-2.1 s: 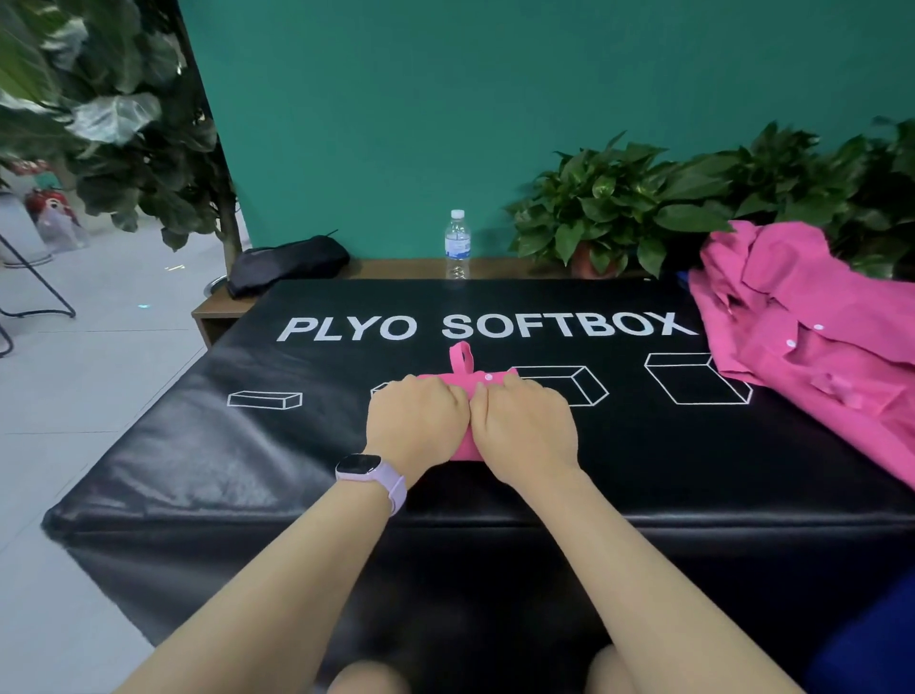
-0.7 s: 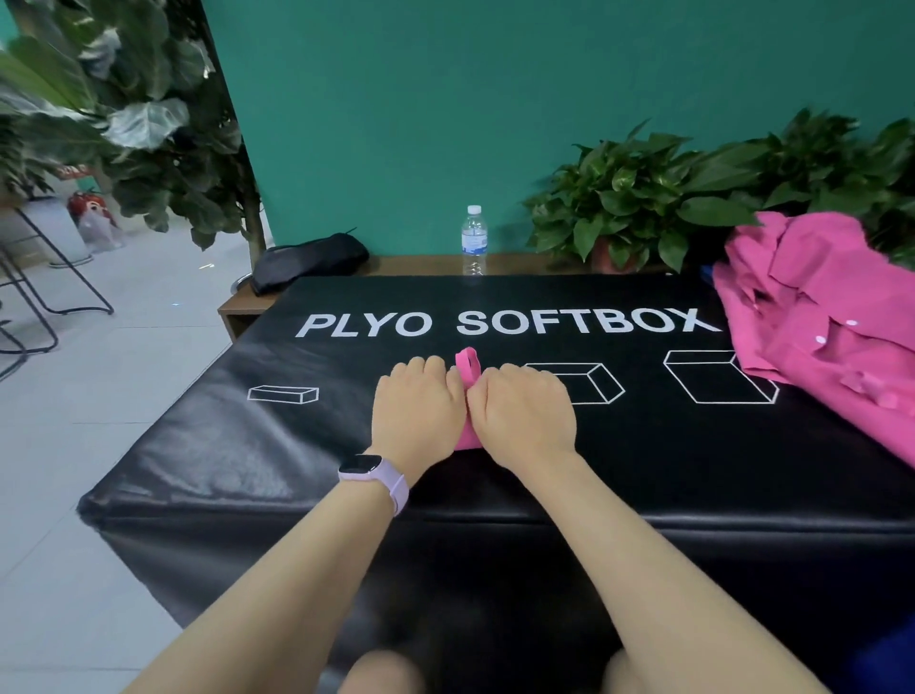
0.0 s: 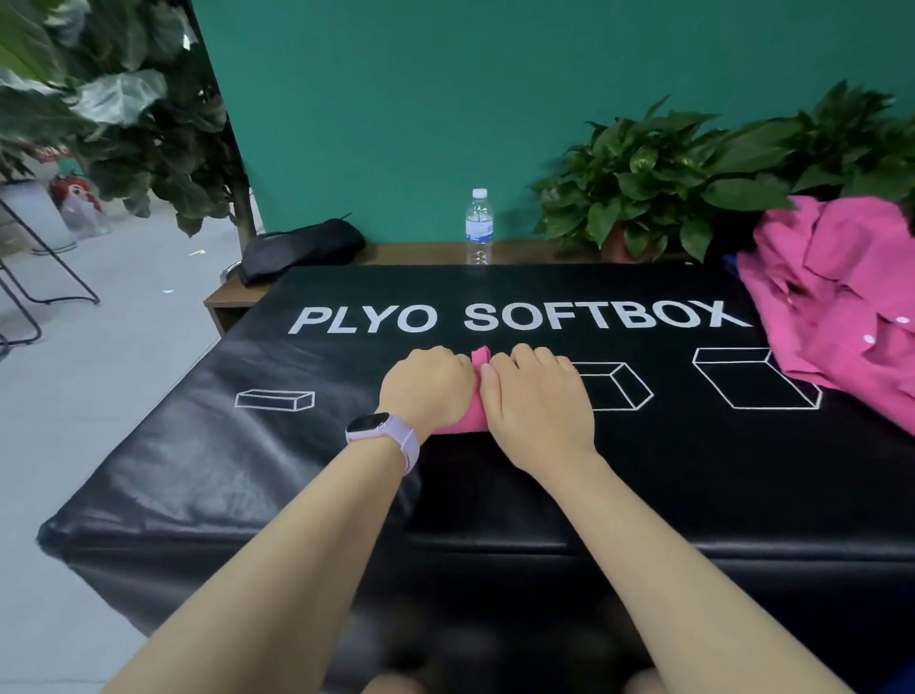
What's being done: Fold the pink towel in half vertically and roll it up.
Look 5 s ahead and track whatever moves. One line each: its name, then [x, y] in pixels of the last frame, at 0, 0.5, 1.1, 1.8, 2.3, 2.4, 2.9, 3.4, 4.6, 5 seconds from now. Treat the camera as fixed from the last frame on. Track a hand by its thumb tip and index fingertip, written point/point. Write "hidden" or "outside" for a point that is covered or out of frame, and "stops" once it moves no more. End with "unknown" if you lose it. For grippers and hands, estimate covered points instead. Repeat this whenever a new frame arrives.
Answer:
rolled pink cloth: [476, 399] [480, 425] [496, 467] [491, 433] [489, 402] [491, 399] [508, 386] [513, 335] [537, 325] [557, 302]
left hand: [455, 362]/[443, 386] [450, 384]/[446, 412] [466, 448]/[470, 474] [452, 383]/[450, 401] [456, 365]/[455, 388] [458, 362]/[455, 384] [459, 361]/[468, 371] [502, 279]/[487, 312] [500, 278]/[514, 295] [553, 311]/[531, 291]
right hand: [499, 362]/[511, 388] [503, 386]/[517, 417] [514, 410]/[532, 452] [522, 389]/[533, 421] [515, 358]/[516, 377] [512, 368]/[515, 387] [501, 340]/[518, 371] [511, 360]/[529, 330] [543, 354]/[533, 303] [551, 332]/[558, 283]

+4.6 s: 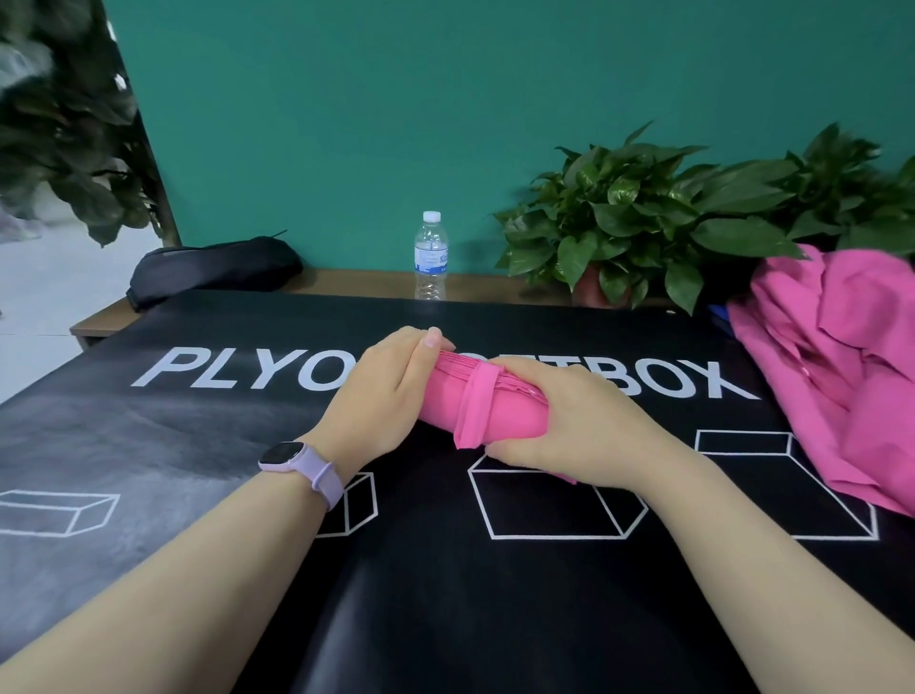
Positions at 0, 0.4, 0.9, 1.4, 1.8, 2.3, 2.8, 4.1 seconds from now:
rolled pink cloth: [483, 401] [513, 369] [517, 371] [490, 377] [487, 376] [468, 381] [449, 368] [490, 343]
left hand: [432, 330]/[455, 351] [505, 386]/[476, 350] [485, 384]/[474, 382] [454, 340]/[445, 349] [450, 341]/[467, 331] [411, 320]/[422, 337] [398, 337]/[370, 337] [420, 343]/[440, 337]
right hand: [490, 448]/[480, 368] [503, 411]/[517, 339] [506, 412]/[518, 339] [506, 425]/[498, 343] [506, 425]/[498, 338] [494, 430]/[470, 350] [500, 393]/[473, 333] [471, 363]/[499, 323]

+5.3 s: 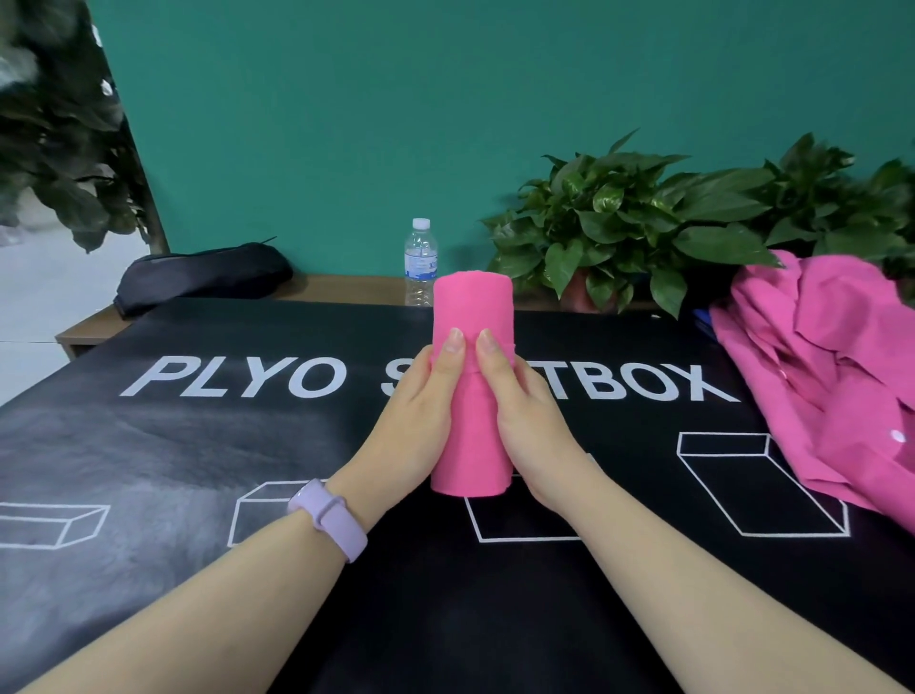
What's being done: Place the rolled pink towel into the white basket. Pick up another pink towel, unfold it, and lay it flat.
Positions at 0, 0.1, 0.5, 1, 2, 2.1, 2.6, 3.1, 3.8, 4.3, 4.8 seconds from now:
rolled pink cloth: [472, 384] [470, 384] [468, 384] [467, 387] outside hidden hidden hidden hidden hidden hidden
pink shirt-like cloth: [829, 386] [829, 386] [829, 386] [829, 386] [829, 386] [829, 386] [829, 386] [829, 386] [829, 386] outside outside
left hand: [458, 329]/[485, 348] [460, 331]/[481, 346] [452, 328]/[483, 351] [454, 336]/[485, 377] outside outside unknown
right hand: [477, 332]/[451, 350] [478, 334]/[450, 353] [504, 340]/[459, 363] [509, 363]/[470, 395] unknown

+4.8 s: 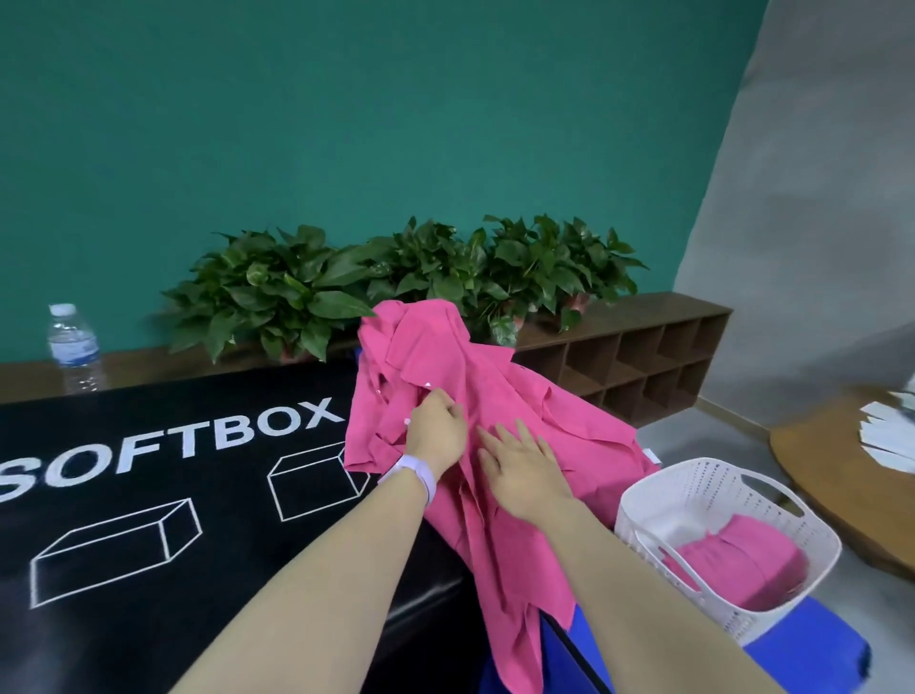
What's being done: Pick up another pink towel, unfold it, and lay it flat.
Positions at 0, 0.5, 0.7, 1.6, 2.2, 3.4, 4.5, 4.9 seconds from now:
pink shirt-like cloth: [472, 436] [379, 456] [314, 509] [10, 684] outside outside outside outside
left hand: [454, 407]/[456, 420] [175, 418]/[139, 439] outside outside outside outside outside outside
right hand: [483, 449]/[481, 423] [319, 492]/[322, 396] [263, 543]/[260, 467] [42, 601]/[107, 515] outside [80, 599]/[95, 610] [262, 530]/[282, 500] [51, 518]/[135, 530]

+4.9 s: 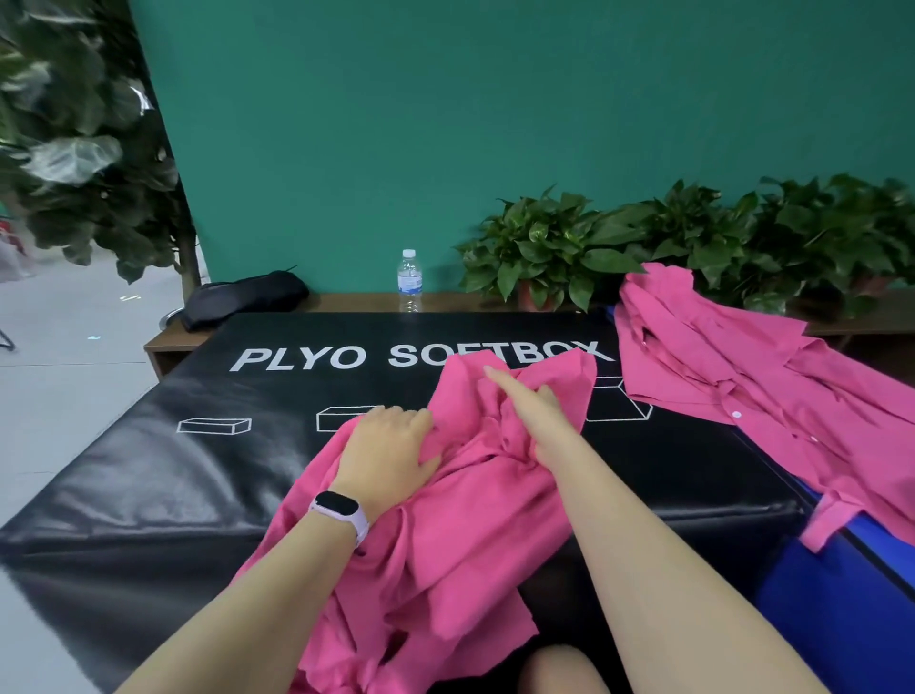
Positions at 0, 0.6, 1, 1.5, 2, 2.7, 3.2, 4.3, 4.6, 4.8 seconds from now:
pink shirt-like cloth: [450, 508] [416, 513] [411, 517] [443, 507] [431, 510] [450, 509] [451, 510] [433, 518] [437, 482] [436, 461]
left hand: [437, 454]/[419, 442] [371, 389]/[375, 397] [373, 391]/[376, 394] [361, 389]/[348, 401] [293, 386]/[288, 382] [379, 408]/[366, 428] [363, 416]/[371, 412] [387, 442]/[349, 408] [397, 410]/[357, 381] [398, 392]/[358, 367]
right hand: [485, 366]/[509, 393] [424, 429]/[413, 413] [451, 391]/[439, 402] [561, 410]/[574, 377] [448, 407]/[461, 400] [464, 425]/[516, 399] [441, 441]/[463, 397] [472, 437]/[501, 408] [471, 406]/[498, 381] [469, 389]/[494, 367]

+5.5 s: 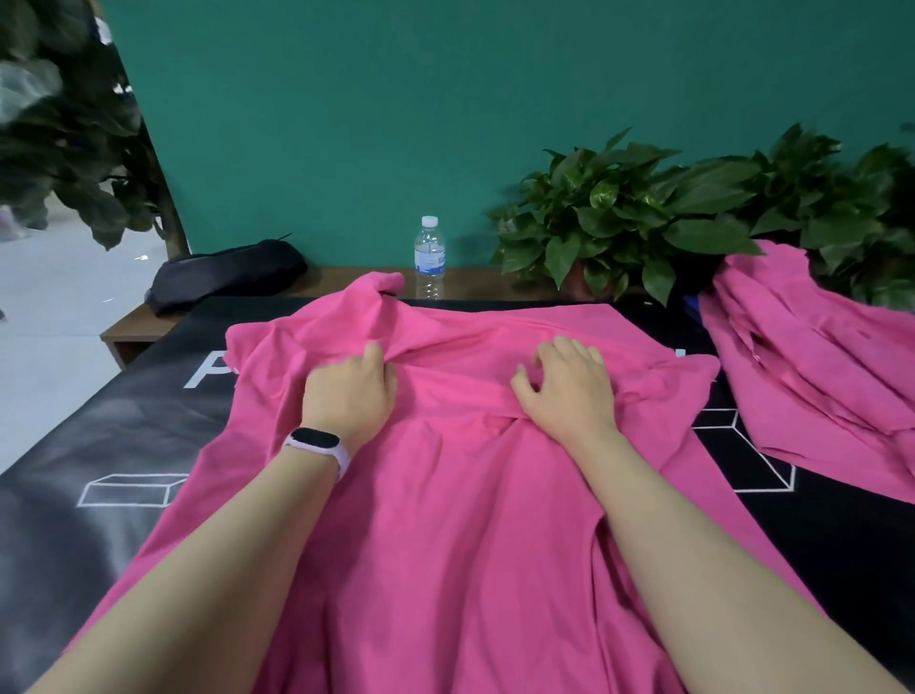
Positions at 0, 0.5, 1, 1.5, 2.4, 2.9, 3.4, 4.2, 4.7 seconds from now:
pink shirt-like cloth: [465, 479] [459, 587] [460, 641] [460, 549] [451, 435] [453, 466] [452, 580] [480, 559] [493, 466]
left hand: [384, 368]/[367, 373] [364, 514]/[336, 479] [383, 582]/[319, 507] [394, 468]/[342, 421] [405, 346]/[373, 327] [397, 376]/[375, 372] [438, 507]/[418, 487] [503, 486]/[462, 430] [502, 397]/[470, 362]
right hand: [522, 370]/[540, 375] [538, 474]/[563, 444] [561, 560]/[588, 494] [537, 458]/[559, 414] [500, 348]/[523, 326] [541, 356]/[550, 367] [544, 504]/[581, 482] [590, 478]/[604, 434] [564, 390]/[577, 364]

